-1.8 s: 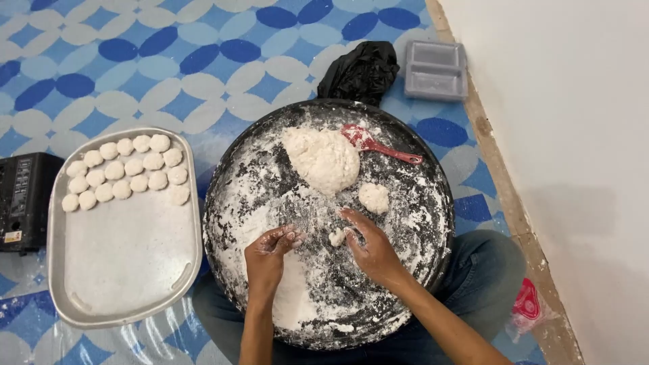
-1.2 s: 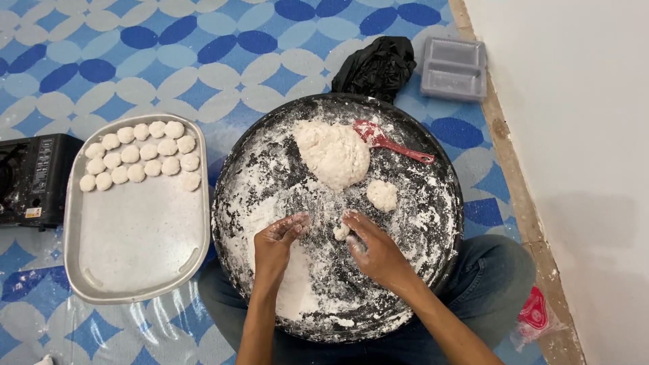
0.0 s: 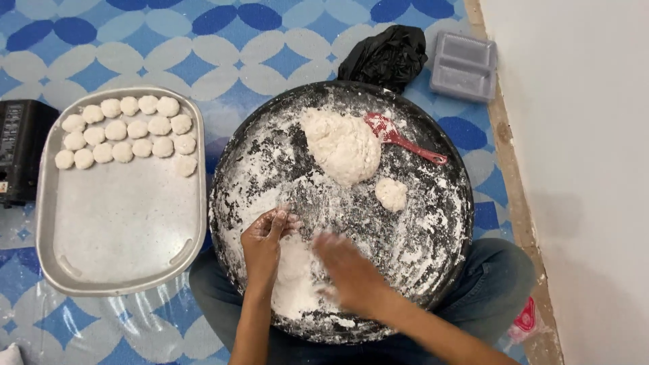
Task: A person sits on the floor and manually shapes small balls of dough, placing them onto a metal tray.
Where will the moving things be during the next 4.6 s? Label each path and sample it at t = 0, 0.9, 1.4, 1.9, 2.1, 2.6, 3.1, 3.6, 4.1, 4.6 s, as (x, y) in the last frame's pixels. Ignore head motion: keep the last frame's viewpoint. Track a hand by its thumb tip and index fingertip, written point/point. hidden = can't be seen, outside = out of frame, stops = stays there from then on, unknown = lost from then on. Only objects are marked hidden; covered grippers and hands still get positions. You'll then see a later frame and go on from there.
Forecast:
left hand: (283, 214)/(288, 207) (299, 228)/(292, 223) (324, 238)/(323, 219) (330, 250)/(317, 215) (324, 240)/(308, 207) (321, 237)/(284, 201) (320, 238)/(307, 210) (319, 232)/(301, 212) (316, 234)/(307, 218) (289, 226)/(266, 205)
right hand: (314, 294)/(313, 241) (328, 289)/(309, 244) (391, 198)/(355, 190) (392, 200)/(357, 194) (389, 188)/(363, 189) (341, 258)/(351, 210) (382, 229)/(377, 186) (378, 231)/(377, 190) (375, 210)/(352, 191) (326, 299)/(307, 258)

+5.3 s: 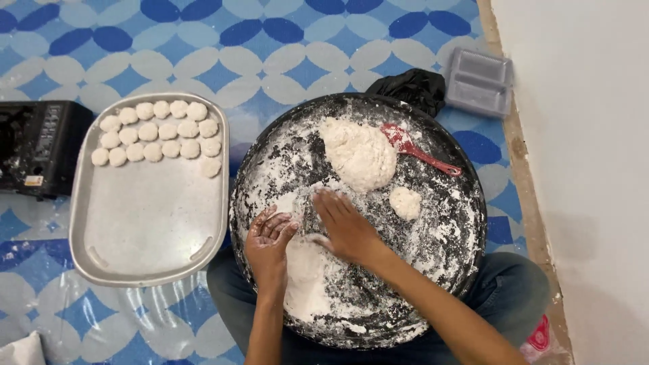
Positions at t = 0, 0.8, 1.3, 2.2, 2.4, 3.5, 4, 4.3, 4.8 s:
small dough ball: hidden hidden (336, 222) (334, 191) (333, 191) (321, 195) (324, 195) (329, 197) (335, 199)
left hand: (295, 226)/(273, 211) (332, 217)/(324, 204) (341, 245)/(329, 190) (361, 224)/(342, 191) (364, 237)/(348, 197) (297, 210)/(316, 177) (333, 210)/(318, 176) (363, 230)/(340, 194) (329, 227)/(322, 184)
right hand: (308, 245)/(313, 203) (373, 242)/(370, 207) (420, 245)/(414, 218) (405, 253)/(398, 235) (406, 251)/(400, 233) (439, 252)/(409, 230) (430, 250)/(408, 231) (424, 250)/(408, 232) (419, 248)/(406, 231)

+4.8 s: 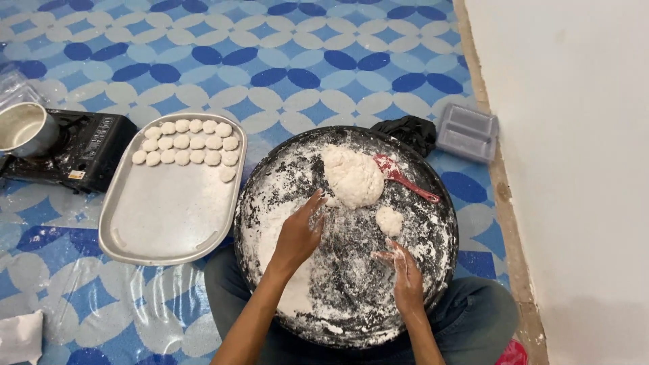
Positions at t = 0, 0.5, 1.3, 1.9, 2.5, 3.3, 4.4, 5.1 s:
small dough ball: (330, 202) (322, 206) (310, 213) (315, 213) (321, 213) (336, 206) (328, 210) (346, 231)
left hand: (323, 227)/(320, 189) (334, 237)/(327, 210) (328, 237)/(305, 214) (341, 239)/(322, 208) (322, 221)/(314, 195) (349, 241)/(339, 212) (315, 230)/(324, 197) (335, 221)/(343, 221)
right hand: (400, 255)/(391, 242) (391, 256)/(388, 242) (400, 257)/(397, 243) (401, 256)/(395, 243) (403, 257)/(398, 244) (400, 255)/(395, 243) (385, 249)/(380, 234) (355, 236)/(360, 219)

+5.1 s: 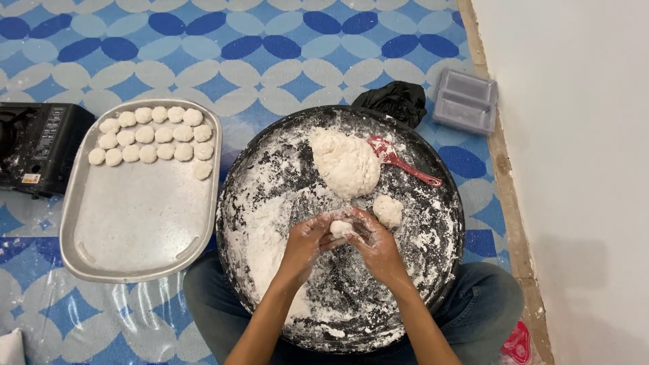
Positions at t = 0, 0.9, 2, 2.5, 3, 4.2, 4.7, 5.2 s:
small dough ball: (341, 229) (334, 231) (334, 236) (315, 221) hidden (293, 201) (290, 203) (287, 205)
left hand: (327, 220)/(336, 218) (327, 225)/(326, 218) (328, 234)/(327, 224) (316, 227)/(316, 215) (316, 255)/(298, 230) (317, 224)/(289, 189) (329, 208)/(302, 175) (313, 221)/(284, 184)
right hand: (351, 235)/(354, 214) (366, 243)/(369, 216) (341, 245)/(348, 214) (355, 236)/(351, 208) (395, 248)/(395, 228) (395, 246)/(392, 232) stops

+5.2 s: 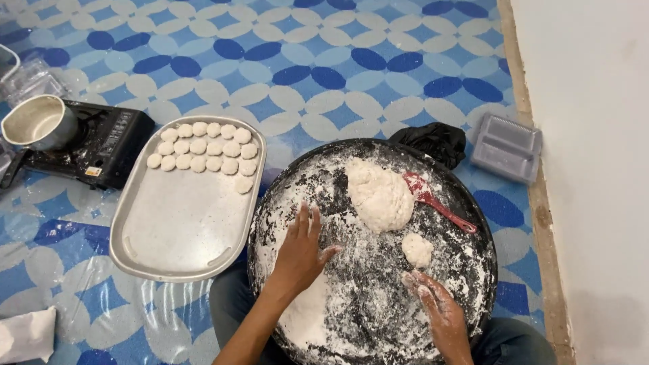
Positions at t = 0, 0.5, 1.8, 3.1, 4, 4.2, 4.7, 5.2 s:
small dough ball: (316, 230) (313, 233) hidden (354, 277) (362, 279) (360, 282) (364, 281) (365, 279)
left hand: (339, 249)/(315, 209) (329, 254)/(307, 209) (337, 259)/(328, 224) (354, 270)/(352, 258) (361, 282)/(360, 265) (359, 292)/(372, 278) (363, 296)/(368, 280) (366, 285)/(370, 266)
right hand: (424, 287)/(420, 274) (427, 289)/(428, 274) (421, 288)/(416, 272) (372, 292)/(388, 255) (387, 289)/(393, 262) (367, 281)/(384, 254) (364, 272)/(385, 237) (363, 274)/(375, 241)

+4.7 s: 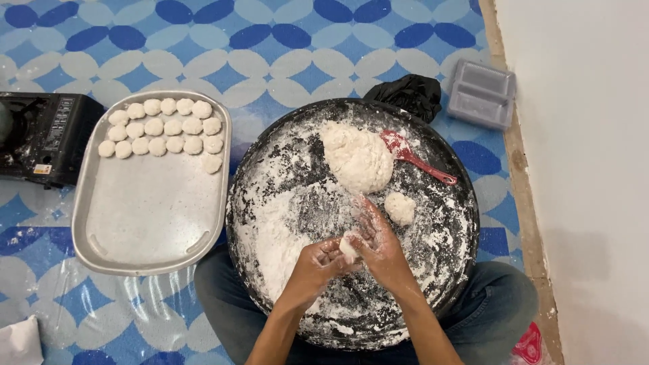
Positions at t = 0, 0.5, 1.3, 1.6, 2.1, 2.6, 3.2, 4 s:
small dough ball: (350, 246) (351, 243) (302, 194) (306, 195) (311, 197) hidden hidden (319, 217)
left hand: (350, 261)/(354, 245) (353, 250)/(355, 230) (304, 226)/(288, 184) (325, 217)/(313, 188) (303, 207)/(310, 176) (330, 222)/(319, 195) (286, 209)/(302, 181) (323, 217)/(321, 202)
right hand: (350, 238)/(367, 200) (349, 239)/(358, 205) (380, 240)/(389, 219) (384, 238)/(390, 223) (384, 239)/(385, 223) (386, 237)/(387, 223) (390, 239)/(399, 226) (374, 234)/(375, 217)

